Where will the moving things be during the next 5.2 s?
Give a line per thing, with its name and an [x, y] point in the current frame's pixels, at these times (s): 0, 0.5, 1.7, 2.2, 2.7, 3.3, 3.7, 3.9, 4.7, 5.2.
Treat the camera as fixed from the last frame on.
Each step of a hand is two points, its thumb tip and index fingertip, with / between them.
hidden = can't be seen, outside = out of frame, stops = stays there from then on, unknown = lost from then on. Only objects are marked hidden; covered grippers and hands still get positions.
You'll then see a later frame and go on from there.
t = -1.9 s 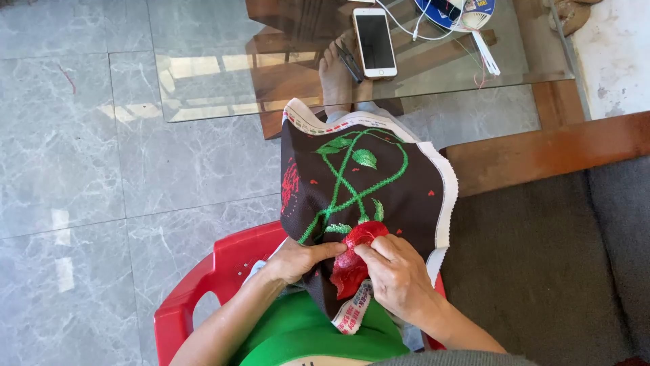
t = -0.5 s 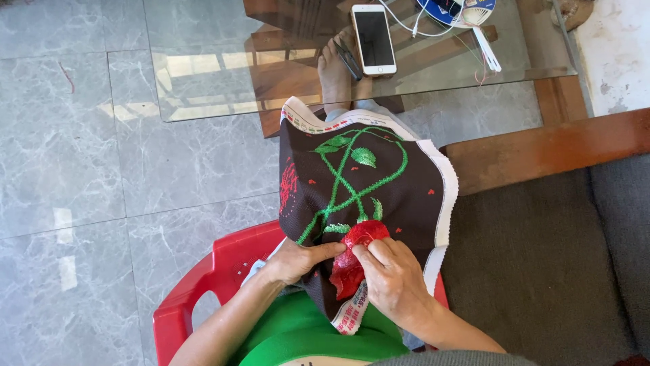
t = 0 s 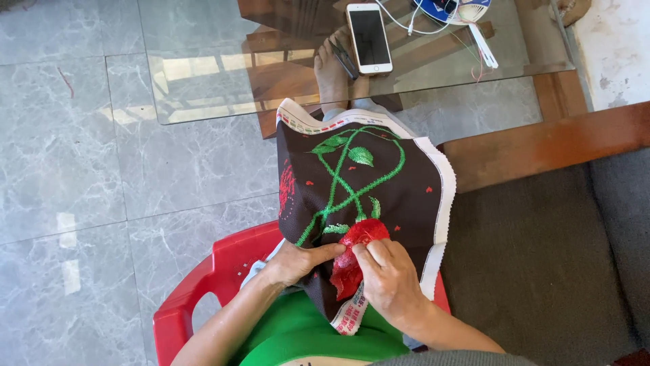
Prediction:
left hand: [347, 244]/[349, 229] [345, 248]/[351, 227] [354, 251]/[353, 246] [355, 246]/[352, 247] [346, 254]/[355, 229] [348, 254]/[358, 229] [349, 251]/[358, 224] [345, 247]/[353, 245] [347, 238]/[344, 212] [348, 239]/[350, 228]
right hand: [374, 247]/[359, 246] [364, 252]/[358, 248] [361, 255]/[353, 262] [358, 257]/[355, 263] [368, 254]/[361, 255] [366, 259]/[367, 253] [365, 254]/[360, 247] [349, 256]/[347, 253] [335, 298]/[331, 288] [354, 254]/[349, 253]

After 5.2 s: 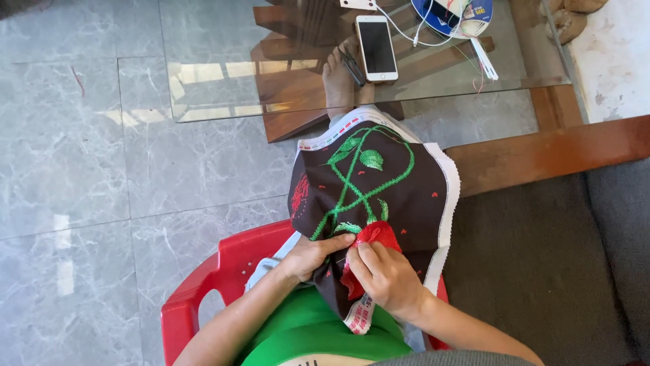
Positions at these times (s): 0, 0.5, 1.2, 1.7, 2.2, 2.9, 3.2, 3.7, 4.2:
needle with red thread: [353, 244] [340, 295] [355, 298] [333, 342] [329, 330] [364, 255] [363, 255] stops
left hand: [354, 236]/[355, 227] [356, 244]/[359, 226] [359, 253]/[359, 236] [362, 253]/[358, 253] [363, 256]/[360, 234] [360, 254]/[365, 243] [359, 253]/[362, 236] [359, 253]/[361, 241] [358, 258]/[361, 252]
right hand: [359, 250]/[355, 249] [341, 295]/[342, 300] [365, 301]/[359, 301] [343, 359]/[347, 341] [352, 314]/[341, 328] [374, 264]/[370, 252] [377, 261]/[369, 251] [382, 261]/[367, 252] [372, 252]/[365, 250]

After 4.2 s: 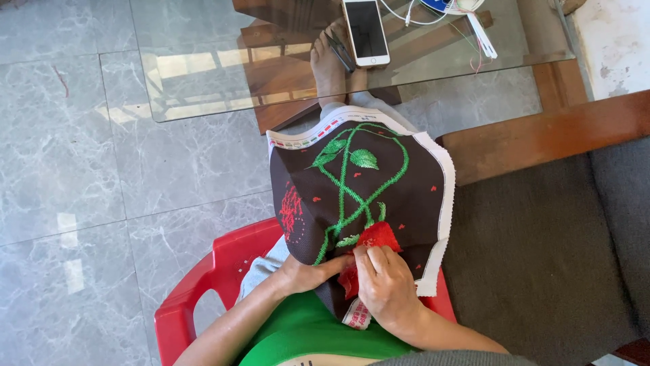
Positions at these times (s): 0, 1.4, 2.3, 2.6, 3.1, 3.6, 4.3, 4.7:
needle with red thread: [354, 249] [372, 257] [369, 256] [374, 261] [363, 257] [361, 255] [356, 248] [357, 220]
left hand: [353, 256]/[356, 249] [363, 253]/[367, 247] [365, 252]/[365, 247] [365, 252]/[368, 246] [362, 261]/[368, 249] [369, 259]/[369, 250] [365, 255]/[363, 243] [370, 251]/[365, 235]
right hand: [367, 249]/[360, 248] [379, 263]/[378, 256] [376, 259]/[373, 260] [381, 266]/[380, 266] [371, 260]/[370, 248] [372, 256]/[369, 253] [361, 247]/[364, 249] [362, 216]/[359, 224]

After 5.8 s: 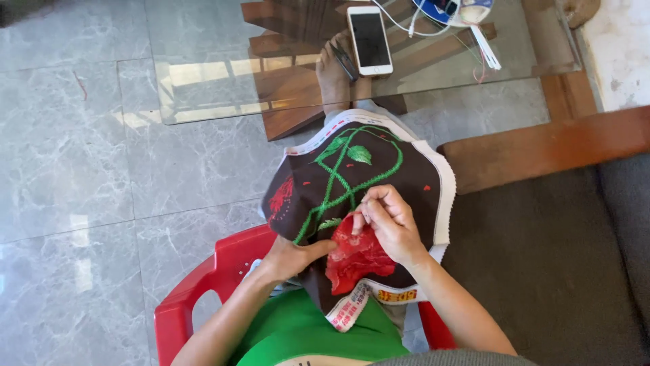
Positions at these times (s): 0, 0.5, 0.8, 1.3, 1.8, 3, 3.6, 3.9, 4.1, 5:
needle with red thread: [356, 210] [352, 212] [354, 212] [343, 243] [344, 243] [341, 243] [344, 246] [347, 249] [348, 250] [348, 259]
left hand: [341, 236]/[337, 219] [340, 241]/[341, 221] [339, 242]/[339, 220] [333, 240]/[335, 217] [332, 239]/[335, 223] [331, 240]/[334, 223] [333, 240]/[337, 223] [337, 244]/[340, 225] [338, 245]/[340, 224] [342, 256]/[344, 229]
right hand: [370, 203]/[363, 202] [369, 204]/[361, 200] [371, 202]/[364, 198] [357, 245]/[349, 238] [355, 246]/[348, 239] [358, 244]/[344, 239] [353, 246]/[348, 242] [357, 251]/[349, 248] [360, 252]/[352, 248] [353, 260]/[353, 250]

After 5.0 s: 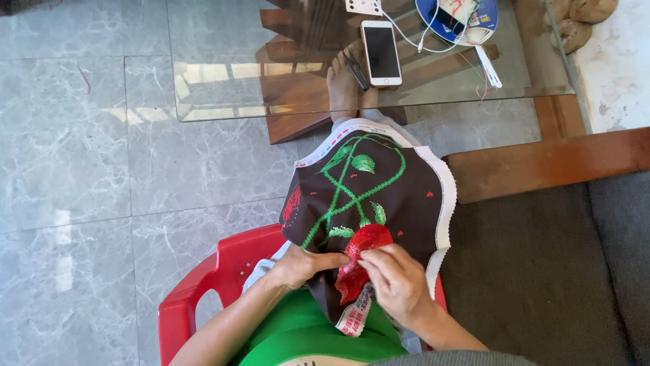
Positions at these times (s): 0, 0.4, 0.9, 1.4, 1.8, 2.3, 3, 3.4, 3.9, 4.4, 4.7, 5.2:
needle with red thread: [356, 260] [345, 259] [349, 254] [337, 292] [317, 327] [344, 294] [359, 259] [354, 247] stops
left hand: [352, 257]/[354, 231] [349, 254]/[341, 254] [352, 252]/[349, 243] [352, 251]/[348, 239] [352, 252]/[351, 230] [348, 246]/[347, 231] [346, 241]/[344, 232] [343, 243]/[345, 228] [344, 244]/[345, 227] [344, 245]/[346, 231] [344, 245]/[346, 227] [345, 246]/[346, 224]
right hand: [361, 262]/[363, 252] [353, 254]/[348, 256] [356, 250]/[354, 251] [340, 285]/[342, 286] [318, 323]/[319, 324] [355, 292]/[345, 294] [367, 261]/[364, 260] [368, 252]/[360, 244] [367, 249]/[358, 241] [367, 249]/[358, 241] [370, 249]/[358, 242] [364, 248]/[358, 243]

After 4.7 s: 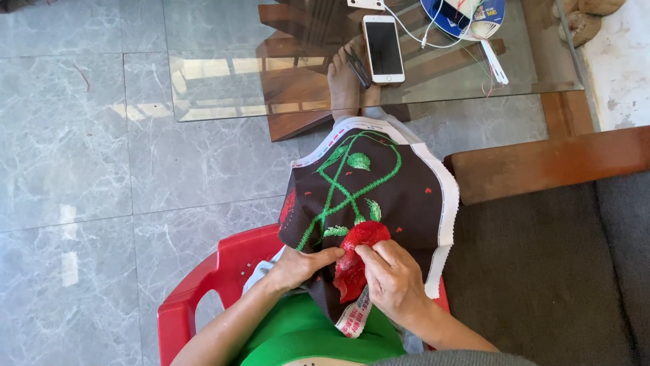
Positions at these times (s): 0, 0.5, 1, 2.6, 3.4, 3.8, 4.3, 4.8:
needle with red thread: [353, 248] [355, 250] [355, 251] [355, 256] [354, 258] [353, 259] [343, 270] [316, 311]
left hand: [344, 247]/[346, 229] [345, 249]/[346, 226] [345, 249]/[347, 225] [352, 252]/[352, 235] [354, 253]/[355, 235] [349, 259]/[353, 234] [349, 254]/[346, 244] [346, 257]/[342, 255]

